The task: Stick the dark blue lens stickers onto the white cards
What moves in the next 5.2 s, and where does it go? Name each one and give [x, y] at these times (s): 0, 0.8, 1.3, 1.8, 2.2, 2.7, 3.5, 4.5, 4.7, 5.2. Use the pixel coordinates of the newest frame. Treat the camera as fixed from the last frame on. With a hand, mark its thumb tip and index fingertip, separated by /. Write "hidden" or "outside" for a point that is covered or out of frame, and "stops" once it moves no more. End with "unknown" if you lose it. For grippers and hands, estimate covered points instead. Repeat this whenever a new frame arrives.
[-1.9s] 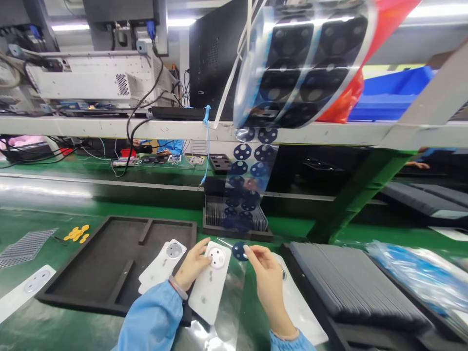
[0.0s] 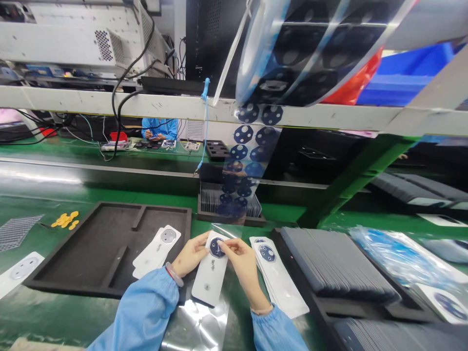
white phone-back card: [211, 270] [214, 272] [262, 257] [278, 271] stops
white phone-back card: [158, 250] [158, 250] [154, 247] [158, 250] [158, 232] [191, 272] [202, 250] [221, 268] stops
dark blue round lens sticker: [218, 248] [217, 248] [258, 237] [262, 241] [266, 244] [270, 248] stops
dark blue round lens sticker: hidden hidden hidden hidden hidden hidden [224, 254] [220, 245] stops
roll of lens stickers with clear backing strip: [311, 47] [311, 47] [311, 47] [306, 39] [305, 37] [319, 24] [315, 38] stops
left hand: [215, 247]/[219, 232] [218, 248]/[210, 238] [182, 233]/[171, 227] [166, 238]/[154, 230] [162, 215]/[160, 218] [205, 240]/[213, 239] [201, 228]/[198, 221] [217, 246]/[217, 233] stops
right hand: [220, 241]/[222, 244] [224, 239]/[220, 244] [262, 246]/[264, 235] [236, 217]/[251, 203] [239, 218]/[243, 218] [229, 245]/[236, 231] [224, 246]/[227, 249] stops

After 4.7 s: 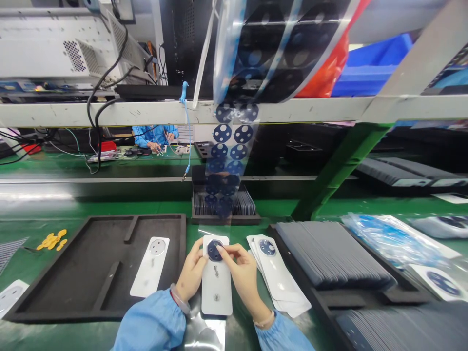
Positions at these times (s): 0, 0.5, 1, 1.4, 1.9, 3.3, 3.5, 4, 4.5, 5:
white phone-back card: [216, 276] [217, 276] [215, 276] [218, 278] [212, 270] [280, 269] stops
white phone-back card: [150, 267] [150, 267] [150, 267] [150, 267] [150, 267] [186, 276] [186, 277] [194, 263] [204, 265] [204, 265]
dark blue round lens sticker: [215, 251] [216, 250] [215, 250] [218, 255] [211, 251] [261, 248] stops
dark blue round lens sticker: hidden hidden hidden hidden hidden hidden [226, 242] [206, 245] stops
roll of lens stickers with clear backing strip: [278, 46] [278, 46] [278, 46] [278, 46] [278, 46] [278, 19] [279, 12] [272, 21] stops
left hand: [212, 252]/[211, 238] [212, 253]/[211, 239] [214, 252]/[209, 239] [222, 260]/[212, 248] [200, 242]/[202, 245] [196, 247]/[202, 237] [195, 247]/[201, 238] [187, 237]/[188, 232] [194, 242]/[197, 236] [196, 242]/[199, 237]
right hand: [220, 248]/[222, 252] [220, 249]/[222, 252] [218, 250]/[223, 249] [220, 247]/[221, 243] [224, 247]/[222, 233] [230, 246]/[214, 241] [234, 258]/[216, 256] [208, 245]/[211, 237] [205, 243]/[210, 246] [207, 243]/[211, 246]

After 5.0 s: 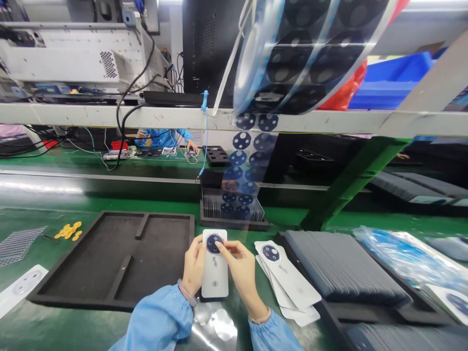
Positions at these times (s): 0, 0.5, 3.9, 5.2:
white phone-back card: [215, 264] [214, 265] hidden [288, 272]
white phone-back card: hidden hidden [127, 258] [212, 245]
dark blue round lens sticker: [215, 244] [215, 244] hidden [268, 247]
roll of lens stickers with clear backing strip: [303, 53] [303, 53] [303, 53] [312, 38]
left hand: [208, 241]/[210, 237] [207, 242]/[211, 237] [127, 234]/[127, 230] [212, 221]/[208, 228]

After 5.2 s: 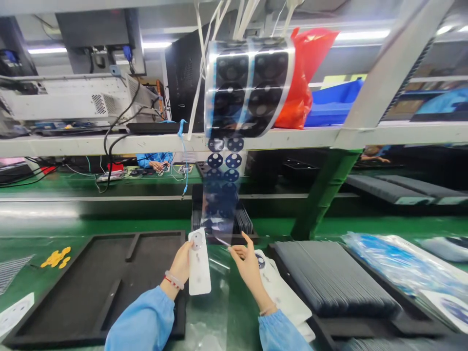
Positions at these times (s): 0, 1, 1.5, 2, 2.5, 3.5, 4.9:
white phone-back card: [199, 262] [203, 274] [202, 278] [199, 270] [196, 283] [202, 306] [193, 279]
left hand: [198, 237]/[195, 245] [206, 256]/[206, 249] [207, 259]/[204, 253] [202, 249]/[200, 248] [200, 258]/[203, 251] [213, 290]/[215, 281] [198, 255]/[196, 243]
right hand: [229, 246]/[241, 232] [227, 250]/[233, 241] [231, 249]/[237, 240] [224, 248]/[234, 237] [228, 287]/[227, 274] [217, 283]/[209, 265] [218, 267]/[224, 268]

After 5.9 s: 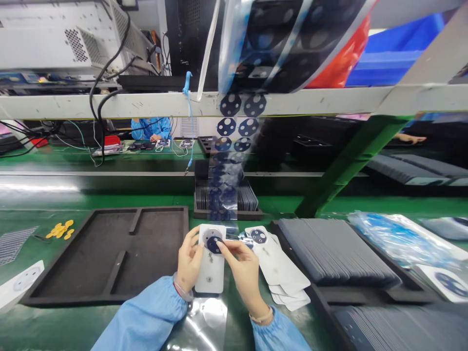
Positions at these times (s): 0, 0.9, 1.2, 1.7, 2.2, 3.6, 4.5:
left hand: [205, 241]/[201, 227] [209, 244]/[206, 233] [209, 245]/[206, 232] [209, 244]/[206, 232] [209, 245]/[207, 232] [214, 245]/[204, 234] [206, 239]/[197, 230]
right hand: [220, 245]/[222, 246] [222, 243]/[224, 243] [223, 244]/[225, 244] [223, 243]/[226, 244] [223, 243]/[225, 244] [219, 243]/[236, 233] [215, 253]/[221, 238]

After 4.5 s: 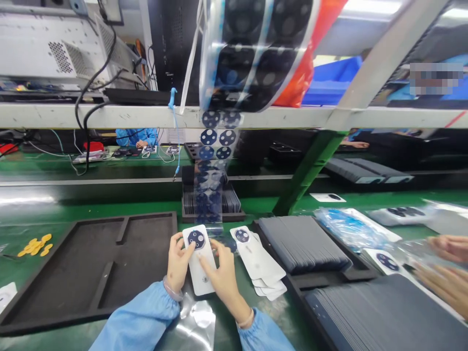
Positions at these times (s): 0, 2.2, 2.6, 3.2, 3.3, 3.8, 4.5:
white phone-back card: [200, 260] hidden [255, 272] stops
dark blue round lens sticker: [196, 240] hidden [240, 247] stops
dark blue round lens sticker: hidden hidden [191, 350] outside outside outside outside
left hand: [195, 242]/[186, 234] outside outside/[136, 331] outside/[183, 334] outside/[184, 336] outside/[188, 336] outside/[183, 340]

